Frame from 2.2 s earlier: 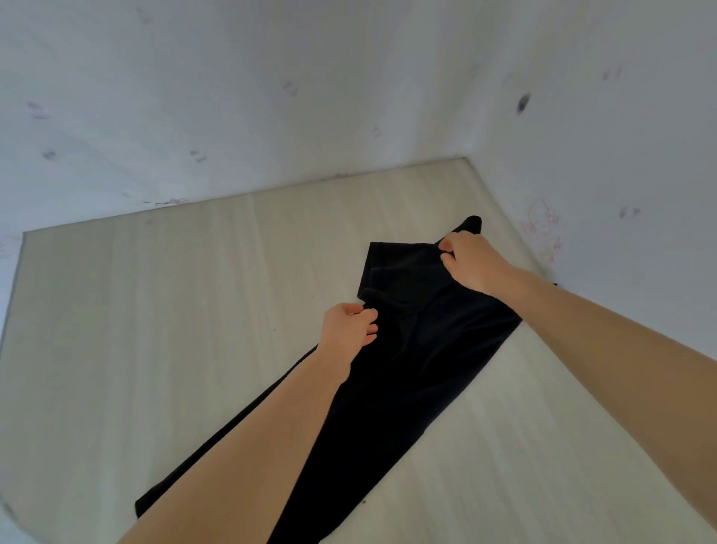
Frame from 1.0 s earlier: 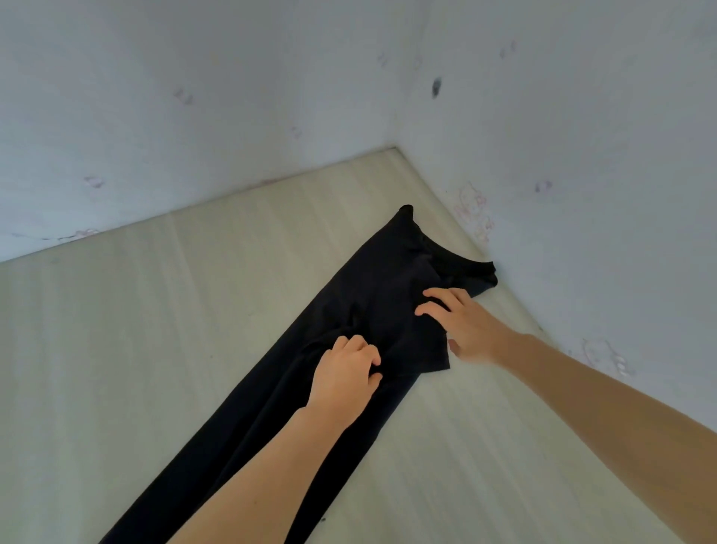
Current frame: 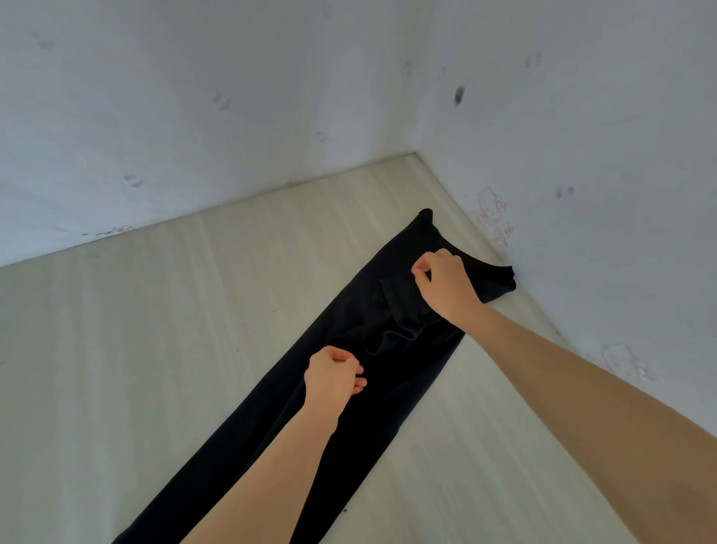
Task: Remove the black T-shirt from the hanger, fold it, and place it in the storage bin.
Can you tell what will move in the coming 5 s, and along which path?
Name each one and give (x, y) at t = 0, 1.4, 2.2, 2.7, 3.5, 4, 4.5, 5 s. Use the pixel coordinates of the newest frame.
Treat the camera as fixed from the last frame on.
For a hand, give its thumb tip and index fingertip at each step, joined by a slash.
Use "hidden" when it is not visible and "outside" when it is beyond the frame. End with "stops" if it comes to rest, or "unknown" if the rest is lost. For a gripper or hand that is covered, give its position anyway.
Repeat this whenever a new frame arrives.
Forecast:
black T-shirt: (353, 398) (292, 462) (282, 462) (353, 379) (319, 427) outside (324, 429) (339, 415)
left hand: (347, 360)/(352, 356) (155, 494)/(145, 503) (180, 460)/(182, 470) (259, 404)/(249, 391) (194, 471)/(219, 459) (135, 493)/(136, 504) (312, 310)/(312, 319) (338, 308)/(335, 310)
right hand: (419, 269)/(415, 271) outside outside (373, 496)/(377, 493) outside outside (442, 404)/(442, 402) (442, 384)/(448, 385)

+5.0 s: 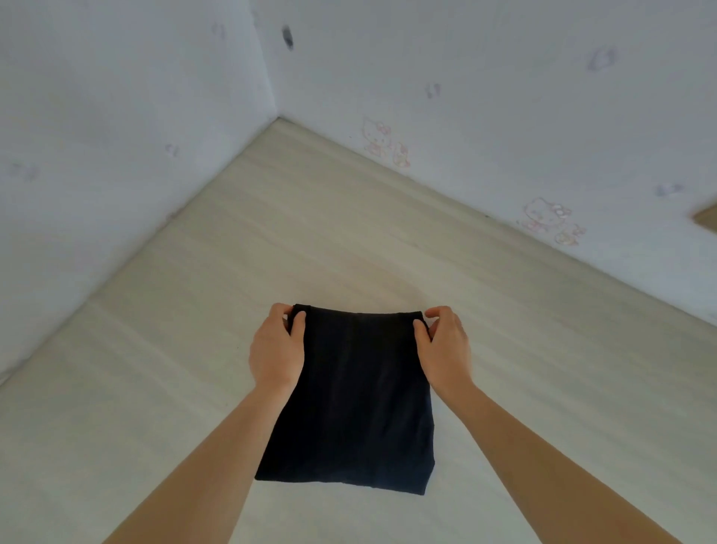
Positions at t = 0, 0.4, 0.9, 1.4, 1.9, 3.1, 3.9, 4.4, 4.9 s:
black T-shirt: (354, 398) (354, 398) (342, 476) outside outside outside outside outside outside
left hand: (296, 309)/(294, 312) (292, 356)/(286, 356) (290, 421)/(300, 432) outside outside outside outside outside unknown
right hand: (422, 317)/(427, 313) (418, 350)/(430, 346) (415, 446)/(421, 435) outside outside outside outside outside unknown

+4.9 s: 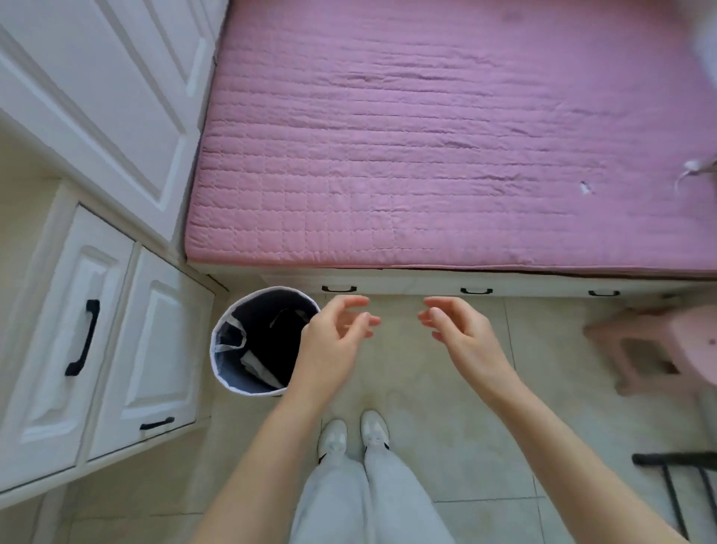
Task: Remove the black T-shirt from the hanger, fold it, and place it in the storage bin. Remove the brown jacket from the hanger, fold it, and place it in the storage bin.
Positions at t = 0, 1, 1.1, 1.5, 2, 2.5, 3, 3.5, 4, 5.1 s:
left hand: (364, 315)/(371, 305) outside outside unknown
right hand: (432, 310)/(423, 304) outside unknown

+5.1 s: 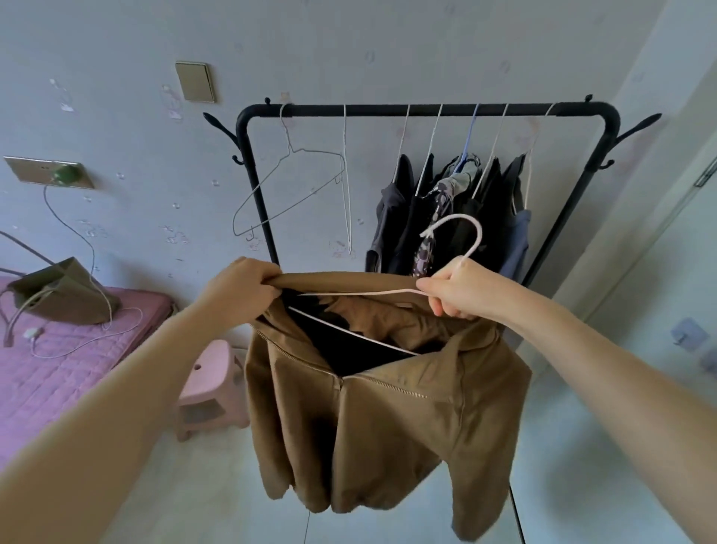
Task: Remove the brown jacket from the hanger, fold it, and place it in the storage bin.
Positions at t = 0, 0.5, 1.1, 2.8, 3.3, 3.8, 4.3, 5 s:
brown jacket: (375, 409) (312, 380) (244, 362) (164, 354) (56, 455) outside hidden hidden
pale pink wire hanger: (409, 314) (352, 262) (371, 202) (329, 176) hidden hidden hidden hidden
left hand: (267, 288)/(279, 292) (253, 270)/(276, 268) (207, 243)/(217, 253) outside/(1, 201) outside unknown
right hand: (419, 278)/(438, 311) (388, 228)/(398, 254) (385, 170)/(380, 170) (210, 378)/(227, 339) (55, 286)/(53, 298) outside unknown

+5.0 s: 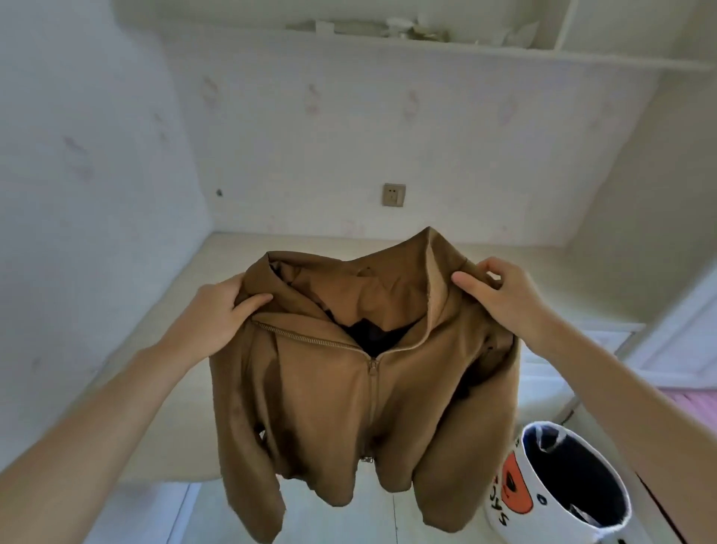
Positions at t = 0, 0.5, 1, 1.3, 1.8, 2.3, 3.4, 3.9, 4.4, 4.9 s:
brown jacket: (364, 393) (342, 302) (301, 254) (290, 260) (280, 283) (279, 286) (305, 284) (309, 279) (315, 275) (329, 272)
left hand: (270, 291)/(270, 287) (243, 227)/(202, 237) (225, 198)/(197, 195) (223, 218)/(199, 214) (213, 241)/(206, 238) (300, 257)/(293, 246) (331, 279)/(322, 260) (374, 271)/(357, 261) (371, 278)/(358, 262) (381, 280)/(374, 262)
right hand: (452, 273)/(464, 285) (382, 191)/(391, 191) (329, 164)/(339, 165) (316, 187)/(316, 185) (295, 220)/(296, 218) (335, 246)/(344, 251) (372, 234)/(378, 234) (407, 261)/(407, 267) (425, 242)/(428, 246) (453, 251)/(447, 253)

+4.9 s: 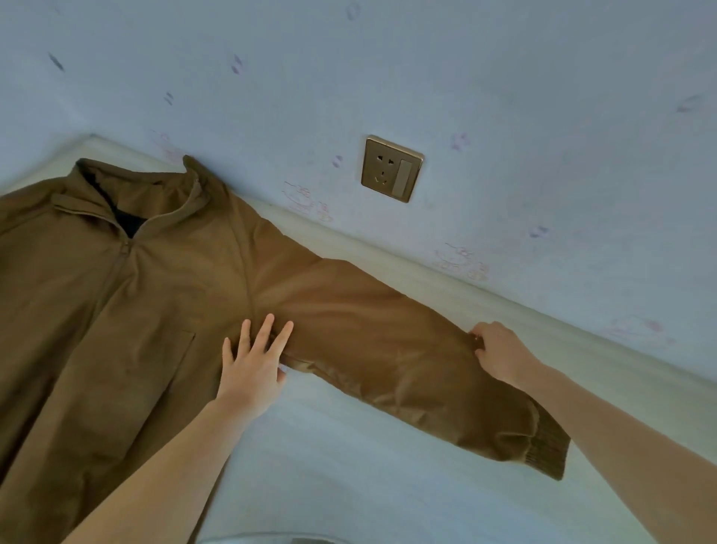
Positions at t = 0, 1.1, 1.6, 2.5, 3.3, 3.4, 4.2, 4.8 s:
brown jacket: (118, 353) (85, 356) (31, 364) (5, 386) (9, 390) (19, 389) (27, 355) (19, 335)
left hand: (283, 363)/(288, 316) (214, 385)/(214, 370) (83, 370)/(102, 374) (52, 480)/(31, 465) outside outside (80, 321)/(80, 304) (43, 319)/(47, 306)
right hand: (481, 346)/(470, 336) (284, 248)/(296, 246) (184, 198)/(191, 190) (60, 337)/(50, 318) (57, 336)/(77, 326) (65, 339)/(82, 327) (160, 221)/(164, 220) (155, 211)/(148, 210)

